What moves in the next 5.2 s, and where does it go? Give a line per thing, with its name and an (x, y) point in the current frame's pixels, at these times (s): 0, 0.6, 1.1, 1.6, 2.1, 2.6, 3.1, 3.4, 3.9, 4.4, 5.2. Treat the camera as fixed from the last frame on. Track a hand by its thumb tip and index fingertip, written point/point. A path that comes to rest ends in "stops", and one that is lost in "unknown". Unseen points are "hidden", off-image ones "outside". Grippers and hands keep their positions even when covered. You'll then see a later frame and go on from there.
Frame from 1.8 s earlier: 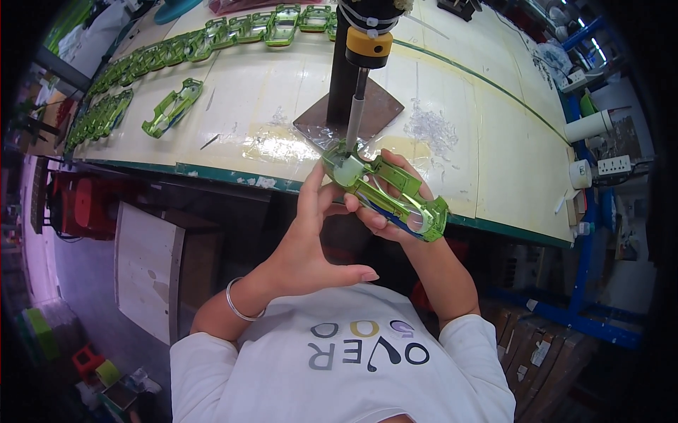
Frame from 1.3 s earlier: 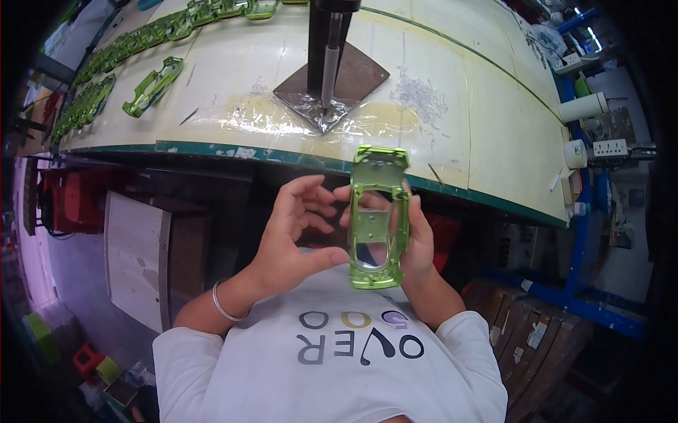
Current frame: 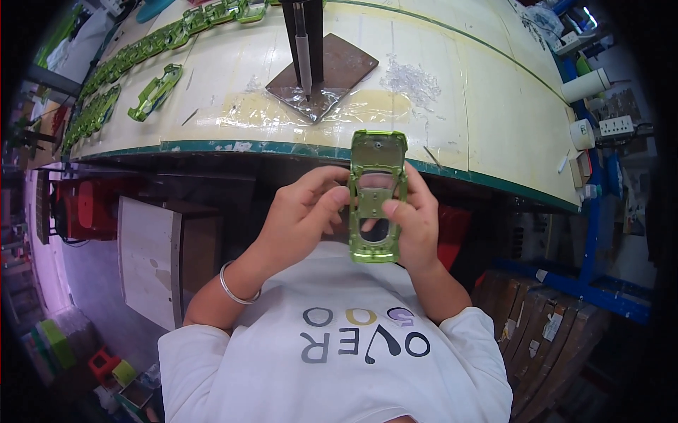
green toy car body shell: (376, 198) (380, 210) (340, 233) (309, 267) (337, 275) (338, 279) (339, 265) (353, 260) (356, 260) (362, 252) (496, 33)
left hand: (344, 196)/(342, 177) (323, 210)/(335, 201) (327, 182)/(334, 179) (327, 205)/(356, 199) (257, 355)/(369, 231) (285, 363)/(369, 240) (293, 313)/(346, 237) (307, 249)/(341, 221) (306, 234)/(343, 226) (312, 224)/(347, 217) outside
right hand: (383, 205)/(384, 156) (383, 213)/(365, 186) (383, 263)/(366, 250) (353, 268)/(366, 208) (368, 245)/(377, 234) (371, 239)/(393, 223) (379, 248)/(387, 213) (383, 284)/(383, 208) (388, 295)/(387, 205) (399, 276)/(404, 222) (490, 70)/(516, 68)

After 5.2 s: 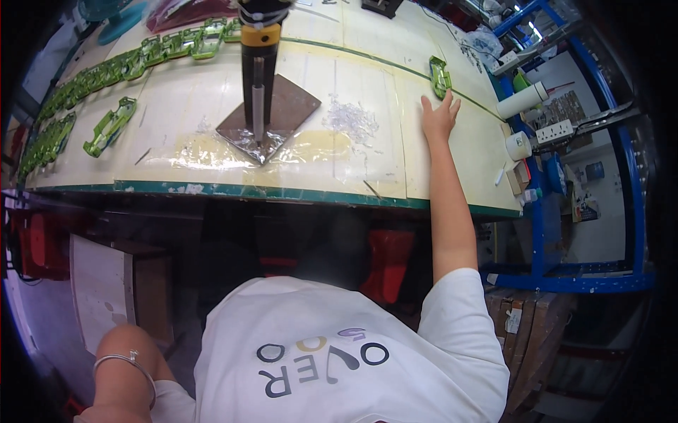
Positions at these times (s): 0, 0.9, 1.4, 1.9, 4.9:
green toy car body shell: (110, 126) (176, 203) (296, 239) (312, 238) (340, 254)
left hand: outside (184, 212)/(189, 209) (172, 137)/(167, 136) (159, 126)/(160, 129) (210, 130)/(215, 123)
right hand: (431, 103)/(456, 98) (262, 262)/(264, 207) (286, 262)/(289, 212) (302, 260)/(303, 212) (339, 262)/(337, 240)

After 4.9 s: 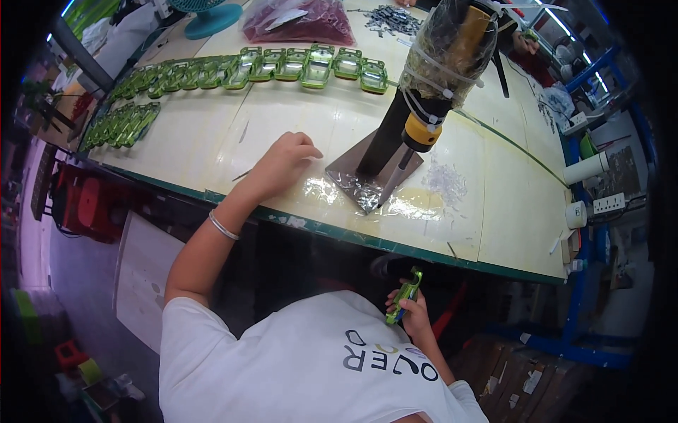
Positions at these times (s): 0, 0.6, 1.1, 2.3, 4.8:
green toy car body shell: (404, 296) (402, 302) (388, 276) (378, 280) hidden
left hand: (309, 164)/(315, 157) (299, 145)/(297, 145) (336, 277)/(348, 260) (360, 282)/(366, 261) unknown
right hand: (401, 302)/(402, 281) (396, 316)/(397, 283) (379, 308)/(398, 254) (370, 307)/(387, 265) (451, 230)/(453, 230)

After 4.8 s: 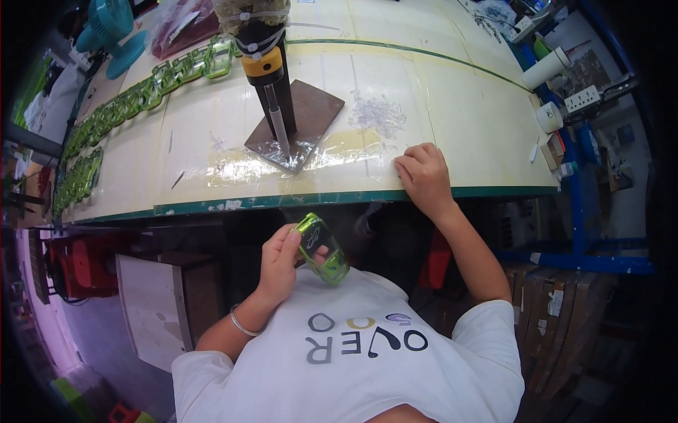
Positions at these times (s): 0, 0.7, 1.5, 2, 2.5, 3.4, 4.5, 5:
green toy car body shell: hidden hidden (324, 247) (324, 248) (325, 249) (339, 254) (313, 242) (321, 221)
right hand: (402, 164)/(404, 163) (411, 135)/(411, 133) (415, 125)/(413, 123) (431, 131)/(432, 134) (424, 136)/(424, 136) (361, 233)/(361, 231) (308, 276)/(300, 255) (337, 189)/(312, 174)

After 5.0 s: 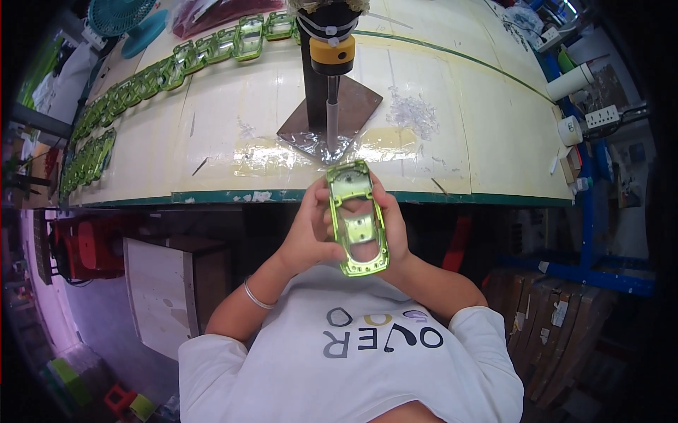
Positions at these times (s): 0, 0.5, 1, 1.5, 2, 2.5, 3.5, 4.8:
green toy car body shell: (357, 219) (355, 201) (359, 204) (361, 205) (360, 194) (364, 188) (366, 203) hidden
left hand: (343, 252)/(335, 173) (351, 232)/(329, 152) (358, 232)/(332, 152) (360, 226)/(334, 154) (350, 243)/(319, 159) (349, 278)/(312, 162) (339, 259)/(318, 182) (129, 153)/(116, 149)
right hand: (376, 187)/(348, 170) (383, 163)/(331, 160) (389, 164)/(326, 168) (400, 168)/(345, 166) (382, 160)/(345, 160) (386, 152)/(348, 163) (401, 172)/(361, 186) (498, 97)/(506, 91)

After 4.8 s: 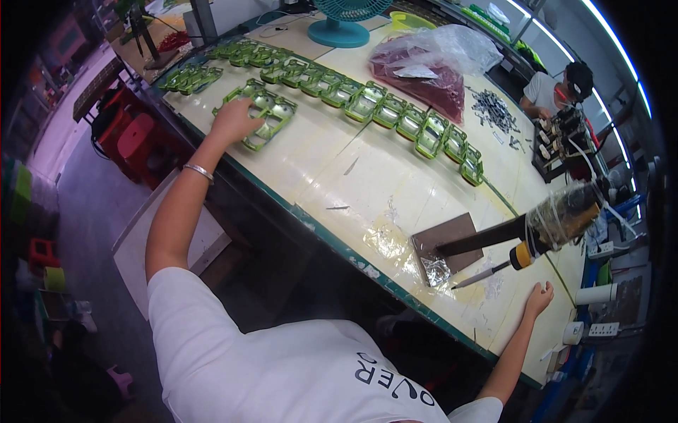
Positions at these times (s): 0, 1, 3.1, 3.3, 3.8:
green toy car body shell: (237, 102) (406, 344) (453, 367) (448, 365) (436, 364)
green toy car body shell: (254, 110) (309, 130) stops
green toy car body shell: (270, 123) (328, 154) stops
left hand: (261, 121)/(251, 105) (395, 358)/(398, 354) (437, 371)/(462, 361) (439, 370)/(455, 356) (433, 340)/(438, 343)
right hand: (540, 284)/(548, 282) (386, 375)/(419, 324) (431, 377)/(470, 359) (426, 375)/(464, 357) (496, 299)/(499, 289)

